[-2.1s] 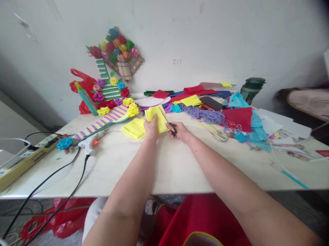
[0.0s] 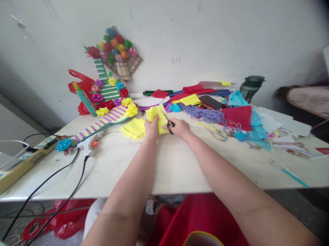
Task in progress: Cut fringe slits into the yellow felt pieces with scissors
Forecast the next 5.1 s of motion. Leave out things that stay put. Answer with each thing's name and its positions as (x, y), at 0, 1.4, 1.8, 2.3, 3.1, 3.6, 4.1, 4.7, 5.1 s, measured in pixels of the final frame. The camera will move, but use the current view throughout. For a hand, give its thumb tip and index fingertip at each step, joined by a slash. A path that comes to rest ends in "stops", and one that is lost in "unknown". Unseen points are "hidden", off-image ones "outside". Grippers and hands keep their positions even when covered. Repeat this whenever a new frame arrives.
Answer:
right hand: (165, 126)/(168, 124) (164, 125)/(167, 125) (165, 125)/(168, 126) (164, 123)/(167, 127) (165, 122)/(169, 127) stops

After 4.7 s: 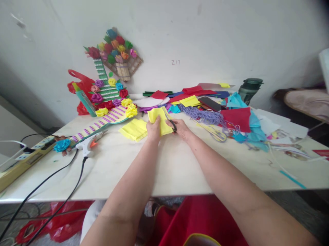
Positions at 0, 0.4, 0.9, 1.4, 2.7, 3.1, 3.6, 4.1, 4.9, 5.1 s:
right hand: (165, 122)/(168, 126) (165, 121)/(168, 127) (167, 121)/(171, 127) (170, 120)/(169, 126) (171, 119)/(172, 126) (170, 118)/(172, 125) (169, 118)/(171, 125) (170, 118)/(171, 124) stops

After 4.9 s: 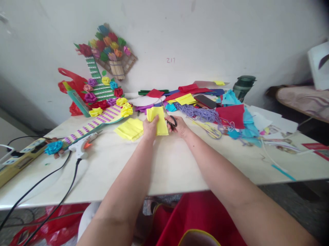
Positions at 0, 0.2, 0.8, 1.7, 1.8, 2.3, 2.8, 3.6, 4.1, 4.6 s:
folded yellow felt piece: (158, 120) (158, 121) (159, 121) (150, 117) (149, 117) (153, 118) stops
left hand: (159, 115)/(157, 116) (159, 115)/(157, 116) (161, 115)/(159, 116) (148, 112)/(147, 112) (147, 112)/(146, 112) (153, 112)/(151, 112) (158, 117)/(156, 115) (159, 117)/(158, 113) stops
right hand: (165, 116)/(166, 122) (167, 115)/(165, 120) (167, 116)/(167, 121) (167, 117)/(165, 123) (167, 117)/(165, 123) (161, 124)/(164, 117) (165, 121)/(168, 114) (167, 118)/(169, 120) unknown

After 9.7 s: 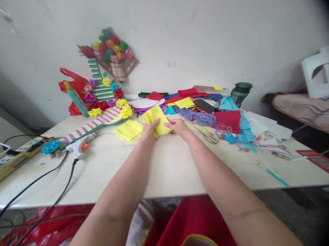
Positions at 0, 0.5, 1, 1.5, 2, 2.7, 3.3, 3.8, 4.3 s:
folded yellow felt piece: (157, 121) (157, 121) (158, 120) (165, 122) (163, 128) (162, 123) (163, 123) (163, 123) (166, 119)
left hand: (160, 120)/(158, 116) (153, 118)/(152, 117) (154, 117)/(153, 116) (151, 118)/(156, 118) (156, 120)/(157, 121) (154, 117)/(154, 120) stops
right hand: (164, 122)/(168, 128) (168, 125)/(171, 126) (171, 122)/(172, 122) (175, 118)/(177, 118) (172, 120)/(173, 121) (168, 119)/(173, 125) (170, 118)/(176, 125) (171, 117)/(176, 125) (174, 115)/(175, 120)

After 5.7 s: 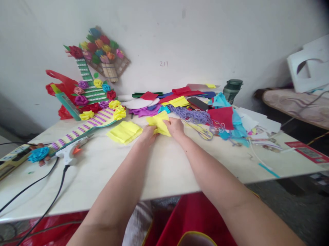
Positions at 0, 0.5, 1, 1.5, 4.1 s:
left hand: (158, 126)/(158, 121) (160, 128)/(160, 122) (157, 133)/(159, 124) (156, 131)/(156, 123) (161, 118)/(161, 119)
right hand: (164, 120)/(167, 124) (163, 120)/(167, 126) (165, 118)/(170, 125) (163, 119)/(170, 125) (170, 113)/(170, 121)

